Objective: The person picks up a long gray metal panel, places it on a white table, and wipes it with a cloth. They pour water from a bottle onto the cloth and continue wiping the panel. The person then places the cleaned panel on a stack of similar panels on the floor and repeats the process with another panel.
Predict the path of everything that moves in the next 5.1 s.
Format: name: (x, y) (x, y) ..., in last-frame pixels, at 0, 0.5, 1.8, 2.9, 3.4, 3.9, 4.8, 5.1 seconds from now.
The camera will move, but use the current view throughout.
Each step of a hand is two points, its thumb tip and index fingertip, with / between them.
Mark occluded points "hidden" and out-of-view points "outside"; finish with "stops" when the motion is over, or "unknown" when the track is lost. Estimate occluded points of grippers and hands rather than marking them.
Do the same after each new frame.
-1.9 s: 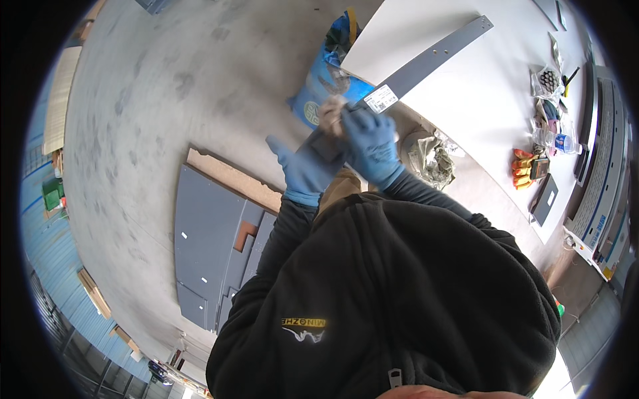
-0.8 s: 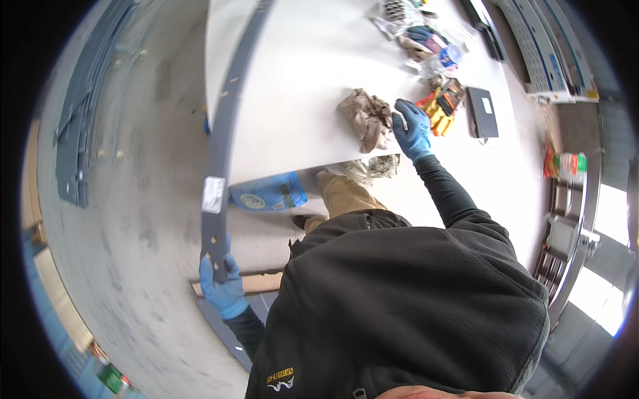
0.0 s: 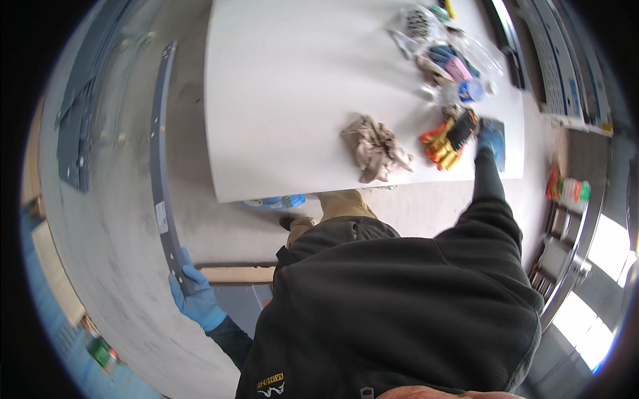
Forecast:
narrow gray panel with drilled holes: (158, 165) (117, 268) (128, 342) (176, 377) (205, 388) (233, 387) (260, 365) (260, 363)
left hand: (170, 277)/(171, 253) (167, 322)/(162, 305) (129, 343)/(129, 337) (172, 374)/(172, 373) (203, 385)/(203, 384) (231, 386)/(231, 386) (258, 364)/(258, 363) (258, 364)/(259, 362)
right hand: (485, 120)/(488, 132) (213, 248)/(213, 243) (113, 318)/(116, 317) (144, 360)/(144, 356) (175, 378)/(176, 376) (204, 383)/(206, 381) (234, 364)/(235, 362) (236, 361)/(236, 359)

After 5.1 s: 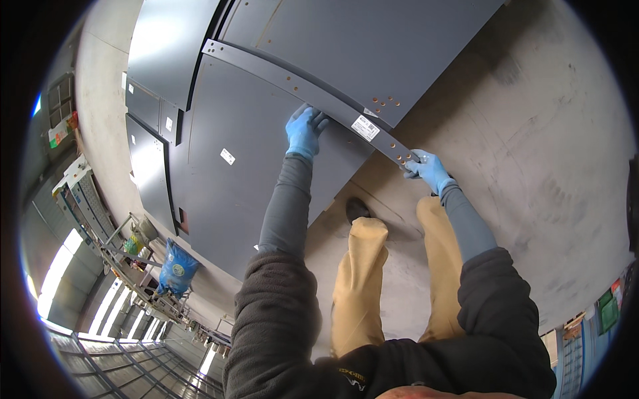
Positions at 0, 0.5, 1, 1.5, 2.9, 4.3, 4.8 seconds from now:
narrow gray panel with drilled holes: (313, 95) (306, 93) (308, 92) (315, 120) (289, 377) (262, 381) (241, 370)
left hand: (308, 108)/(312, 103) (293, 156)/(298, 147) (304, 174)/(308, 166) (298, 183)/(314, 176) (286, 395)/(292, 388) (258, 376)/(258, 372) (241, 368)/(241, 363)
right hand: (406, 163)/(403, 156) (398, 156)/(396, 150) (397, 155)/(396, 151) (433, 232)/(428, 229) (401, 383)/(411, 357) (252, 381)/(245, 376) (229, 369)/(227, 366)

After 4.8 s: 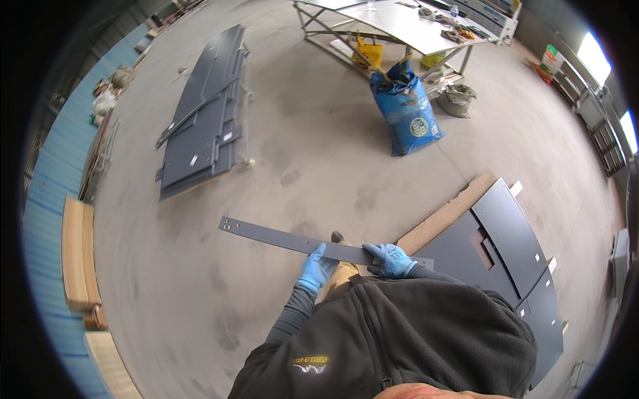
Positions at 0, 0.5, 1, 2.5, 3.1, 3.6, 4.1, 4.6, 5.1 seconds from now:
narrow gray panel with drilled holes: (321, 248) (339, 113) (356, 57) outside outside outside outside outside outside
left hand: (323, 246)/(331, 247) (347, 126)/(350, 129) (357, 68)/(360, 76) (329, 6)/(329, 11) outside outside outside outside outside
right hand: (372, 267)/(367, 248) (373, 159)/(379, 144) (386, 89)/(389, 79) (344, 13)/(348, 9) (343, 4)/(347, 0) outside (348, 2)/(354, 2) stops

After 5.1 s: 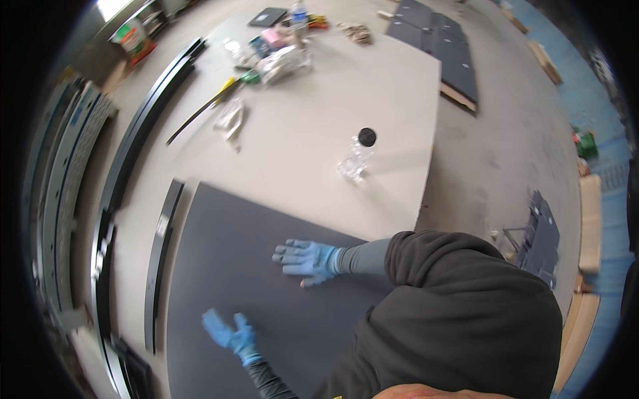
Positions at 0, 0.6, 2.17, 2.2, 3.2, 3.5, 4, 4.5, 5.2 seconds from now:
left hand: (236, 317)/(211, 310) (359, 329)/(336, 328) (473, 284)/(474, 268) (479, 279)/(480, 264) (513, 224)/(512, 216) (529, 221)/(527, 214) (527, 198)/(525, 195) (530, 206)/(528, 204) (538, 248)/(533, 248)
right hand: (303, 283)/(286, 267) (333, 261)/(321, 244) (476, 296)/(473, 298) (478, 297)/(475, 300) (484, 285)/(477, 289) (498, 283)/(493, 286) (513, 255)/(507, 259) (520, 267)/(517, 277) (522, 269)/(514, 284)

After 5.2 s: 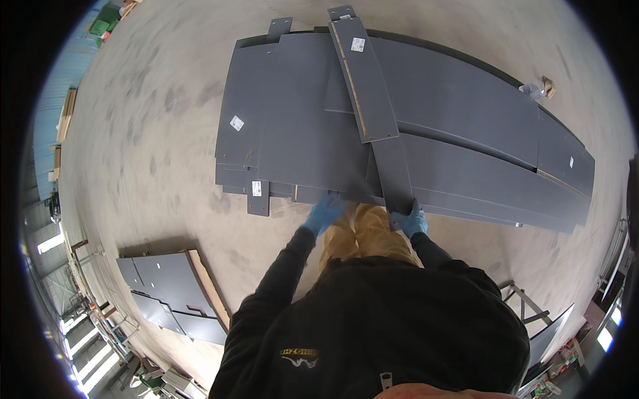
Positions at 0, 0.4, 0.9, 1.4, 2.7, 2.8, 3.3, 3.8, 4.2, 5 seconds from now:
long wide gray panel: (384, 142) (375, 145) (376, 143) (377, 120) (286, 115) (264, 133) (197, 250) (217, 331) (287, 365) (330, 377)
short gray grooved panel: (364, 82) (360, 79) (360, 76) (334, 68) (158, 266) (158, 266) (158, 266) (158, 266) hidden hidden
left hand: (344, 206)/(343, 200) (359, 131)/(353, 142) (356, 110)/(354, 129) (328, 112)/(335, 129) (300, 172)/(315, 161) (298, 181)/(308, 170) (235, 284)/(237, 272) (236, 349)/(235, 345) (312, 390)/(311, 385) (415, 377)/(419, 363)
right hand: (392, 214)/(416, 198) (391, 210)/(397, 213) (398, 208)/(398, 220) (403, 211)/(403, 223) (385, 192)/(389, 195) (374, 189)/(380, 192) (291, 262)/(301, 258) (233, 312)/(235, 308) (246, 372)/(252, 371) (309, 397)/(310, 390)

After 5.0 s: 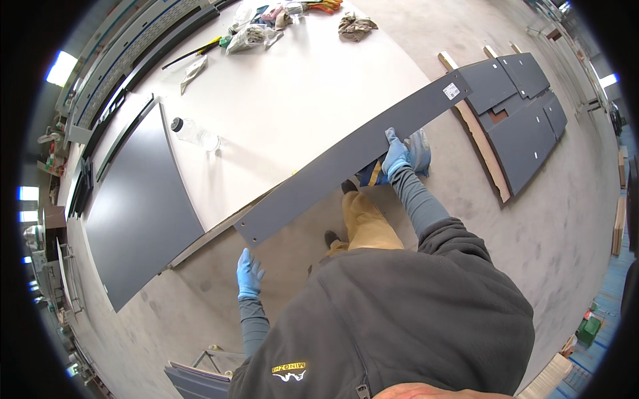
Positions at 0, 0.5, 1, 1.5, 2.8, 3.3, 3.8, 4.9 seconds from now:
beige cloth: (356, 27) (356, 27) (355, 25) (300, 72) (317, 75) (318, 68) (313, 71) (311, 73)
long wide gray panel: (354, 155) (341, 140) (355, 158) (350, 125) stops
left hand: (243, 251)/(247, 251) (239, 226)/(242, 221) (245, 235)/(249, 234) (279, 137)/(262, 135) (325, 95)/(316, 85) (316, 83)/(291, 68) (297, 66)/(277, 65) (292, 104)/(286, 88)
right hand: (390, 129)/(387, 133) (369, 116)/(363, 123) (343, 37)/(353, 25) (310, 89)/(308, 73) (305, 56)/(294, 54) (345, 69)/(337, 59) (329, 61)/(334, 52) (307, 84)/(298, 74)

